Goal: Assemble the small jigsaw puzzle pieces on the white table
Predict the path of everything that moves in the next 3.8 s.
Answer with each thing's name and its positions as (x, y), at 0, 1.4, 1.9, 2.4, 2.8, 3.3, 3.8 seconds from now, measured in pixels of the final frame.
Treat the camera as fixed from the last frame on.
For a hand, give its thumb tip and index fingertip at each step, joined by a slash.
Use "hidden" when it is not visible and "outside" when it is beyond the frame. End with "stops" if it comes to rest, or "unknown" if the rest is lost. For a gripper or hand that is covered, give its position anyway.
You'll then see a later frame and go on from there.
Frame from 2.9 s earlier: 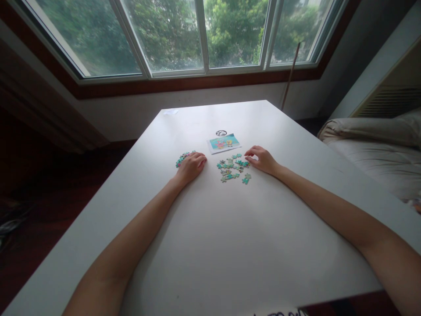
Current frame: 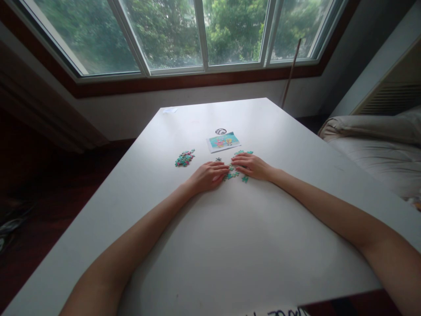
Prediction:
left hand: (223, 176)/(231, 173) (226, 180)/(223, 160) (217, 170)/(224, 163) stops
right hand: (237, 169)/(231, 166) (238, 177)/(231, 157) (238, 166)/(234, 164) (237, 167)/(233, 164) stops

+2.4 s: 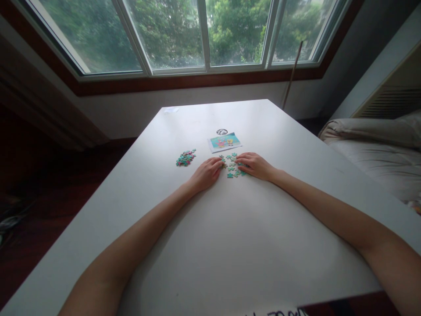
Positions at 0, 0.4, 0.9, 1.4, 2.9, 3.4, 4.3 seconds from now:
left hand: (219, 170)/(226, 165) (220, 170)/(227, 166) (220, 170)/(227, 166) (220, 170)/(227, 166) (225, 176)/(232, 175) (225, 176)/(231, 173) (225, 173)/(226, 162)
right hand: (238, 167)/(234, 164) (238, 168)/(233, 164) (238, 169)/(232, 165) (237, 168)/(233, 167) (246, 157)/(241, 156) (247, 174)/(237, 157) (240, 172)/(236, 156)

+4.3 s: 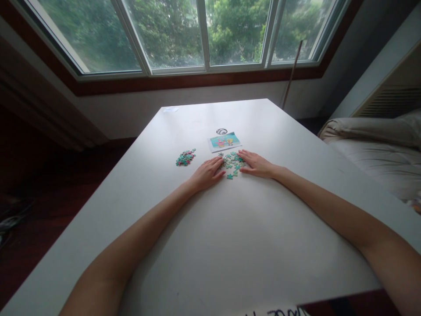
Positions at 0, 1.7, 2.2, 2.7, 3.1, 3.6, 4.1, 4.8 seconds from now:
dark green jigsaw piece: hidden (209, 164) (208, 175) (228, 189) (230, 189) (232, 188) stops
left hand: (225, 172)/(226, 161) (207, 163)/(207, 168) (201, 174)/(210, 178) (221, 187)/(233, 192) (212, 187)/(231, 194) (233, 189)/(231, 185) (234, 189)/(238, 193) (234, 186)/(241, 177)
right hand: (240, 171)/(236, 155) (241, 163)/(236, 157) (241, 163)/(237, 158) (241, 163)/(236, 158) (241, 163)/(236, 159) (240, 163)/(236, 158) (241, 163)/(236, 158) (249, 147)/(244, 145)

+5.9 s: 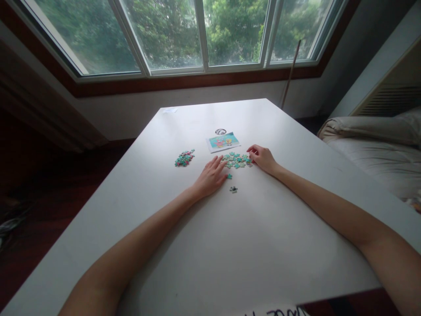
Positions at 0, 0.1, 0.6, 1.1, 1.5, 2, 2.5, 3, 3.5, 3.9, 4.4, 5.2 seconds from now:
left hand: (226, 175)/(228, 164) (226, 175)/(231, 169) (224, 176)/(231, 172) (228, 177)/(235, 176) (228, 177)/(235, 176) (228, 177)/(235, 176) (228, 177)/(235, 176) (227, 177)/(236, 176) (227, 177)/(235, 176) (228, 177)/(235, 176) (228, 177)/(236, 176) (231, 179)/(234, 168)
right hand: (252, 154)/(248, 153) (250, 155)/(246, 154) (245, 164)/(242, 156) (248, 155)/(245, 153) (246, 160)/(243, 156) (247, 160)/(242, 157) (244, 161)/(243, 160) (246, 159)/(243, 157) (248, 152)/(249, 152) (248, 153)/(247, 154) (243, 156)/(246, 164) (243, 160)/(247, 165)

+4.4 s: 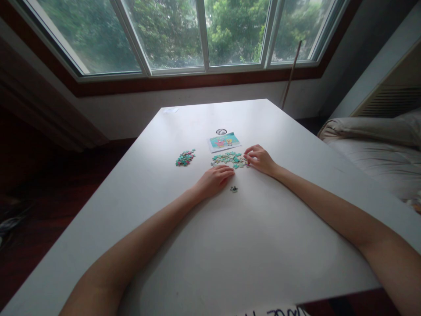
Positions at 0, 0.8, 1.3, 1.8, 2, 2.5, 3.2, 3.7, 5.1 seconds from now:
pale beige jigsaw piece: hidden (245, 160) (245, 165) (246, 169) (243, 172) (230, 176) stops
left hand: (229, 177)/(237, 176) (232, 178)/(235, 168) (226, 175)/(230, 176) (224, 175)/(228, 176) (225, 175)/(228, 176) (226, 178)/(231, 177) (214, 165)/(217, 160) (212, 165)/(216, 158) (217, 166)/(219, 162)
right hand: (244, 156)/(247, 164) (244, 159)/(247, 165) (247, 170)/(245, 165) (248, 172)/(247, 169) (245, 178)/(245, 174) (238, 158)/(235, 164) (249, 148)/(246, 155) (249, 150)/(245, 155) (231, 177)/(235, 177)

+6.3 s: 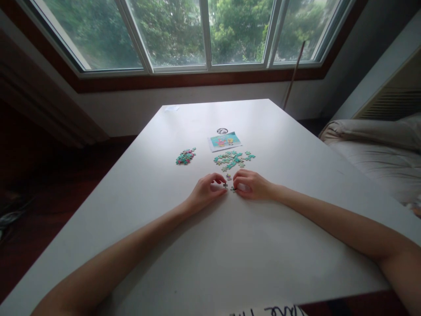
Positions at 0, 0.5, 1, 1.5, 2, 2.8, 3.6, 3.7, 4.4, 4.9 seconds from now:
left hand: (224, 190)/(226, 184) (227, 192)/(227, 187) (229, 193)/(227, 193) (228, 189)/(230, 192) (226, 190)/(227, 188) stops
right hand: (238, 191)/(236, 191) (236, 191)/(234, 192) (235, 192)/(233, 192) (235, 189)/(233, 189) (235, 189)/(233, 190) (235, 190)/(234, 190) (239, 177)/(240, 184) (239, 177)/(242, 184) (236, 183)/(240, 189) (237, 183)/(239, 189)

